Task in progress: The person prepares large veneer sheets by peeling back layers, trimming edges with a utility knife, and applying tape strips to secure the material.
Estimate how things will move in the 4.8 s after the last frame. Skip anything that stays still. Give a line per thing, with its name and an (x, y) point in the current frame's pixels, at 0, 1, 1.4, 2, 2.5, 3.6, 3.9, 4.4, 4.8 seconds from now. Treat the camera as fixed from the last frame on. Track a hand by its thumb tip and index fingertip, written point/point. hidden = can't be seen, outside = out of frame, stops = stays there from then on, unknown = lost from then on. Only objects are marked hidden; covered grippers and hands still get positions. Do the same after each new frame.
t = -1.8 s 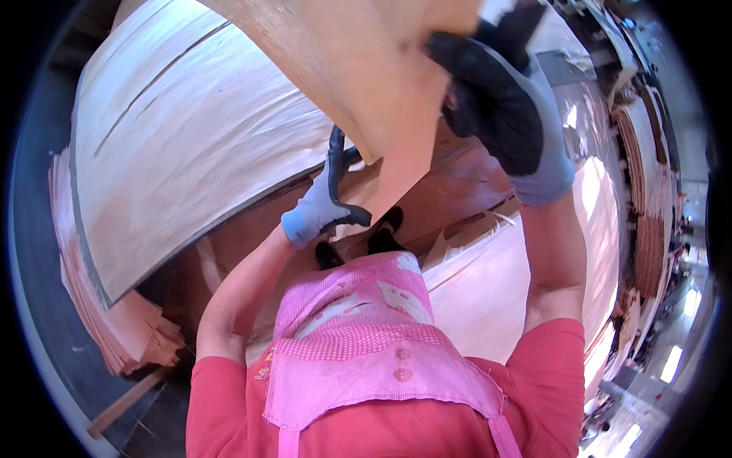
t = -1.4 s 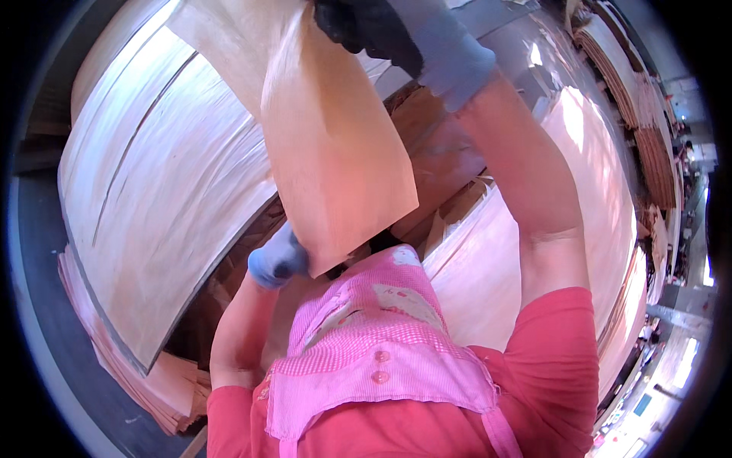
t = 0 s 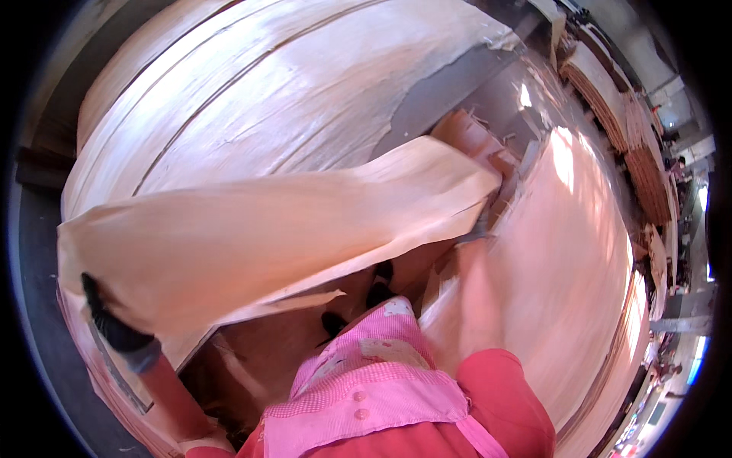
long thin tan veneer sheet: (274, 235) (304, 94) (348, 126) (379, 60) (392, 56) (376, 35) (366, 42) (379, 36) (359, 70)
left hand: (96, 286)/(97, 263) (230, 238)/(228, 222) (312, 184)/(304, 156) (288, 222)/(276, 204) (372, 170)/(361, 142) (401, 133)/(388, 110) (452, 106)/(447, 117) (455, 32)/(444, 34) (377, 90)/(359, 71)
right hand: (452, 189)/(439, 182) (443, 176)/(446, 175) (447, 172)/(446, 161) outside (496, 71)/(499, 68) outside outside outside outside

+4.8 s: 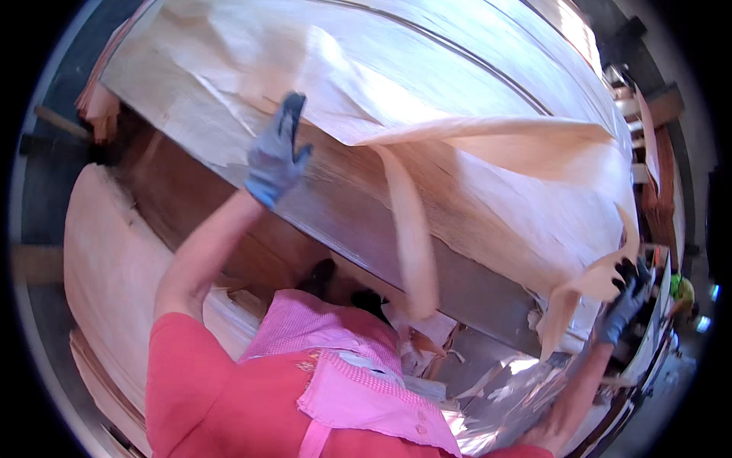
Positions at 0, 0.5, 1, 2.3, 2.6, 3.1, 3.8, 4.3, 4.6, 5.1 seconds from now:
long thin tan veneer sheet: (423, 131) (453, 109) (418, 99) (401, 75) (379, 72) (394, 39) (468, 248) (354, 222) (320, 205) (486, 212)
dark utility knife: hidden (402, 273) (286, 216) hidden hidden hidden hidden hidden hidden hidden
left hand: (319, 145)/(317, 107) (297, 83)/(317, 70) outside (209, 0)/outside (197, 15)/outside (149, 36)/(159, 18) (160, 90)/(169, 77) (176, 89)/(179, 65) (169, 87)/(175, 60) (158, 81)/(162, 69)
right hand: (636, 278)/(642, 263) (386, 277)/(401, 253) (273, 221)/(268, 221) (526, 259)/(537, 256) (576, 251)/(578, 246) (613, 288)/(615, 281) (556, 346)/(567, 340) (554, 335)/(548, 318) (583, 313)/(578, 299) (604, 324)/(599, 327)

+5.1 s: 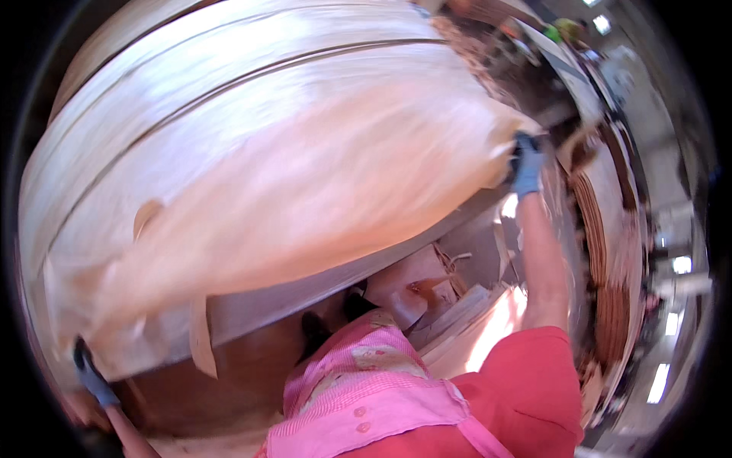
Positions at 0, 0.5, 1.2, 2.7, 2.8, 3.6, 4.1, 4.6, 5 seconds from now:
long thin tan veneer sheet: (315, 195) (356, 237) (356, 218) (370, 225) (366, 230) (342, 243) (332, 259) (330, 269) (384, 247)
dark utility knife: hidden hidden hidden (524, 161) (520, 185) (509, 209) (503, 220) (502, 221) (475, 230)
left hand: (82, 348)/(75, 337) (100, 342)/(96, 336) (93, 326)/(96, 328) (91, 328)/(90, 324) (91, 327)/(89, 321) (67, 287)/(55, 282) (262, 306)/(244, 262) (228, 288)/(217, 282) (207, 269)/(204, 257)
right hand: (516, 133)/(515, 139) (482, 186)/(487, 181) (487, 192)/(501, 186) (504, 158)/(512, 150) (500, 179)/(509, 172) (478, 208)/(486, 205) (487, 212)/(495, 208) (486, 212)/(490, 207) (484, 209)/(481, 209)

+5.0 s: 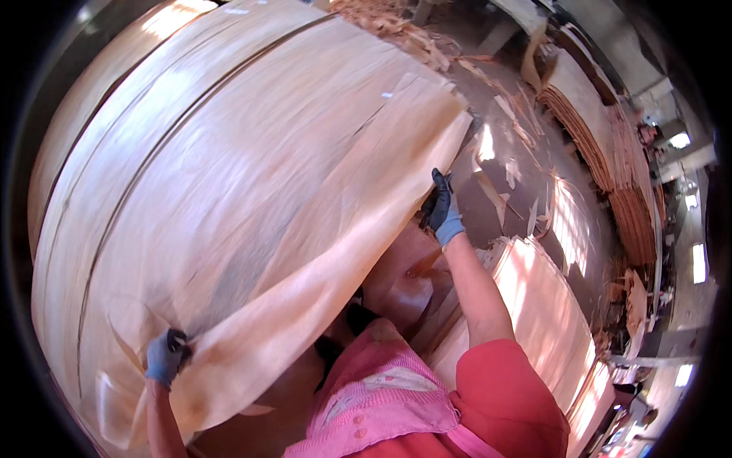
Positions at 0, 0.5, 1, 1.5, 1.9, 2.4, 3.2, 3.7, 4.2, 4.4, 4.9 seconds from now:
long thin tan veneer sheet: (326, 269) (325, 254) (331, 240) (310, 228) (308, 226) (323, 228) (305, 216) (317, 220) (320, 245) stops
dark utility knife: (432, 200) (459, 176) (455, 169) (470, 139) (468, 154) (452, 162) (451, 105) (455, 135) (444, 157) stops
left hand: (186, 350)/(180, 341) (172, 343)/(167, 329) (186, 324)/(180, 310) (163, 336)/(156, 313) (183, 341)/(178, 322) (188, 345)/(184, 331) (174, 345)/(171, 332) (183, 350)/(181, 337) (193, 355)/(188, 349) stops
right hand: (431, 174)/(431, 173) (442, 169)/(447, 164) (440, 165)/(446, 159) (450, 135)/(455, 132) (449, 146)/(455, 145) (434, 163)/(441, 157) (429, 104)/(437, 95) (435, 133)/(444, 121) (434, 163)/(445, 153) (435, 163)/(449, 150) (438, 168)/(443, 153)

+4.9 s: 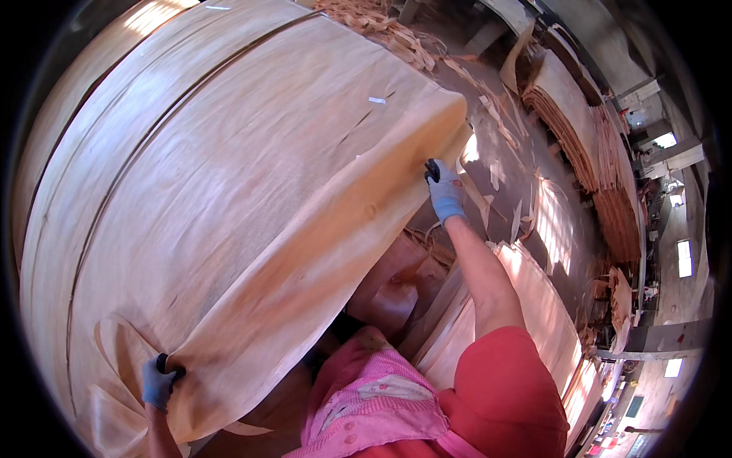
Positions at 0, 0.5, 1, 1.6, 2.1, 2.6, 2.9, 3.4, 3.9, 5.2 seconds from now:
long thin tan veneer sheet: (309, 263) (300, 269) (320, 271) (341, 252) (339, 249) (344, 249) (341, 222) (323, 240) (308, 290) (303, 237)
dark utility knife: (431, 169) (408, 162) (410, 168) (406, 173) (403, 168) (403, 170) (401, 167) (400, 169) (408, 165) (409, 166)
left hand: (181, 374)/(175, 369) (181, 353)/(165, 320) (358, 174)/(336, 159) (373, 161)/(363, 143) (374, 154)/(368, 137) (379, 154)/(376, 147) (351, 121)/(348, 120) (341, 150)/(322, 152) (282, 299)/(288, 281) (297, 283)/(279, 248)
right hand: (424, 175)/(429, 159) (409, 175)/(415, 157) (410, 177)/(414, 159) (406, 179)/(411, 161) (407, 180)/(410, 162) (406, 180)/(410, 161) (402, 178)/(408, 158) (400, 179)/(406, 159) (410, 177)/(414, 155) (408, 171)/(410, 149)

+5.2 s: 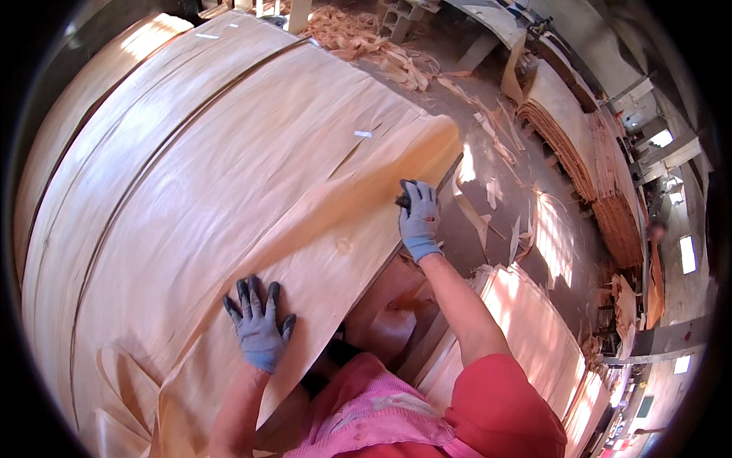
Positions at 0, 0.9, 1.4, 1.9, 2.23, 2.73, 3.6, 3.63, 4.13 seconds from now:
long thin tan veneer sheet: (297, 275) (304, 262) (309, 253) (322, 261) (318, 268) (296, 278) (221, 386) (217, 394) (203, 420)
dark utility knife: (404, 199) (426, 158) (411, 162) (418, 166) (412, 171) hidden hidden hidden hidden
left hand: (292, 318)/(274, 286) (290, 332)/(271, 301) (287, 336)/(272, 304) (287, 331)/(272, 297) (292, 334)/(277, 300) (302, 315)/(284, 283) (233, 439)/(223, 430) (226, 447)/(217, 440) unknown
right hand: (403, 204)/(404, 182) (423, 158)/(422, 136) (411, 170)/(412, 144) (419, 174)/(421, 150) (409, 186)/(407, 162) (377, 188)/(376, 166) (297, 253)/(285, 238) (299, 251)/(287, 235) (304, 236)/(298, 221)

